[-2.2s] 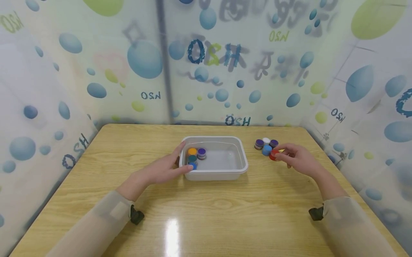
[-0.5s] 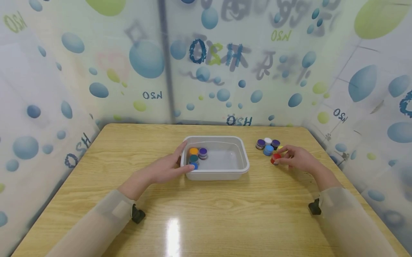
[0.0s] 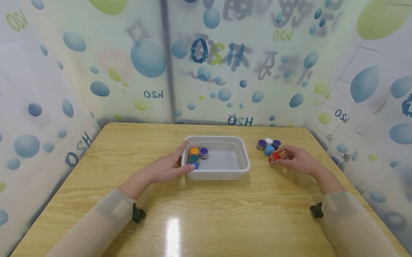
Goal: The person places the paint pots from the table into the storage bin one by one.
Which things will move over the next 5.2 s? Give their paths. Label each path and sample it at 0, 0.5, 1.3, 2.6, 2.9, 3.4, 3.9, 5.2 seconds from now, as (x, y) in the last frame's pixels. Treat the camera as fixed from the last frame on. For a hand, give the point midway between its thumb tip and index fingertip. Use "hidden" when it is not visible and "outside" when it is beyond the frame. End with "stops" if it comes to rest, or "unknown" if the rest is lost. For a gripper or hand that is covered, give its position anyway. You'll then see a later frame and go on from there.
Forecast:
red paint pot: (274, 158) (260, 151) (227, 149) (205, 159) stops
right hand: (272, 159) (258, 152) (224, 150) (201, 159) (201, 159) (201, 159) (201, 160) (231, 146)

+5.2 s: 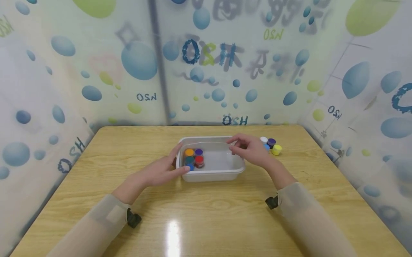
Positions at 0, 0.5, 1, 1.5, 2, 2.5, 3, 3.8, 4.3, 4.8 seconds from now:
yellow paint pot: (277, 150) (277, 150) (277, 150) (277, 150) (276, 150) (276, 151) (277, 153) (254, 148) (229, 148) (209, 154)
right hand: (225, 146) (249, 155) (265, 157) (276, 152) (275, 149) (274, 149) (276, 152) (253, 150) (228, 149) (207, 156)

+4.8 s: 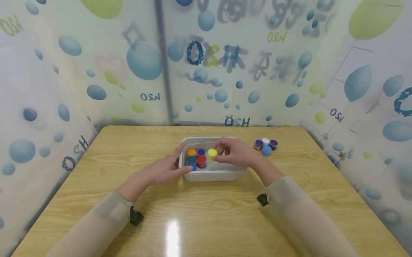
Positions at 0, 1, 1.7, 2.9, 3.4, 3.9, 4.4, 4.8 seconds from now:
yellow paint pot: (212, 154) (201, 167) stops
right hand: (210, 156) (198, 167) (198, 167) (209, 155) (235, 153) (258, 154) (265, 152) (263, 150)

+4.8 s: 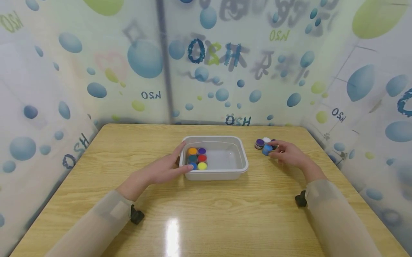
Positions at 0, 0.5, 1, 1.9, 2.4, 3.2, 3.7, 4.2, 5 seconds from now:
light blue paint pot: (267, 150) (267, 153) (269, 157) (252, 149) (236, 150) (216, 146) (213, 145) (212, 151) (211, 152)
right hand: (264, 150) (264, 151) (265, 155) (249, 149) (233, 150) (211, 147) (208, 145) (208, 150) (208, 152)

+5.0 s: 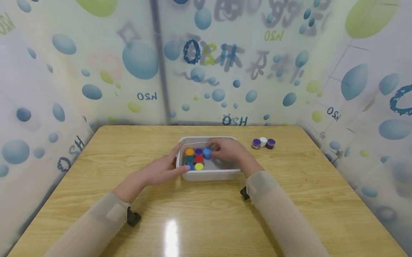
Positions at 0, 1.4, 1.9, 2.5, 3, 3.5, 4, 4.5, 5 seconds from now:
dark paint pot with purple lid: (270, 143) (270, 143) (270, 143) (270, 143) (270, 143) (270, 144) (272, 145) (261, 143) (239, 144)
right hand: (204, 152) (208, 143) (232, 144) (264, 143) (269, 141) (268, 143) (269, 144) (258, 143) (237, 145)

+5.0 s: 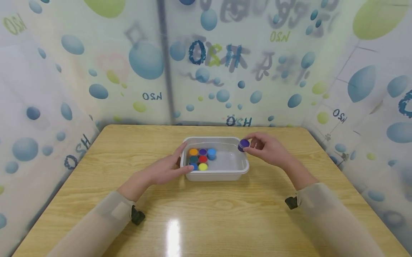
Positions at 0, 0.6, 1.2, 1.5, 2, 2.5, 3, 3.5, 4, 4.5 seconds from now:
dark paint pot with purple lid: (244, 145) (222, 147) (215, 151) (214, 155) (214, 158) stops
right hand: (241, 146) (219, 149) (212, 152) (211, 156) (211, 159) (212, 160) (212, 160) (213, 156) (232, 149) (256, 154)

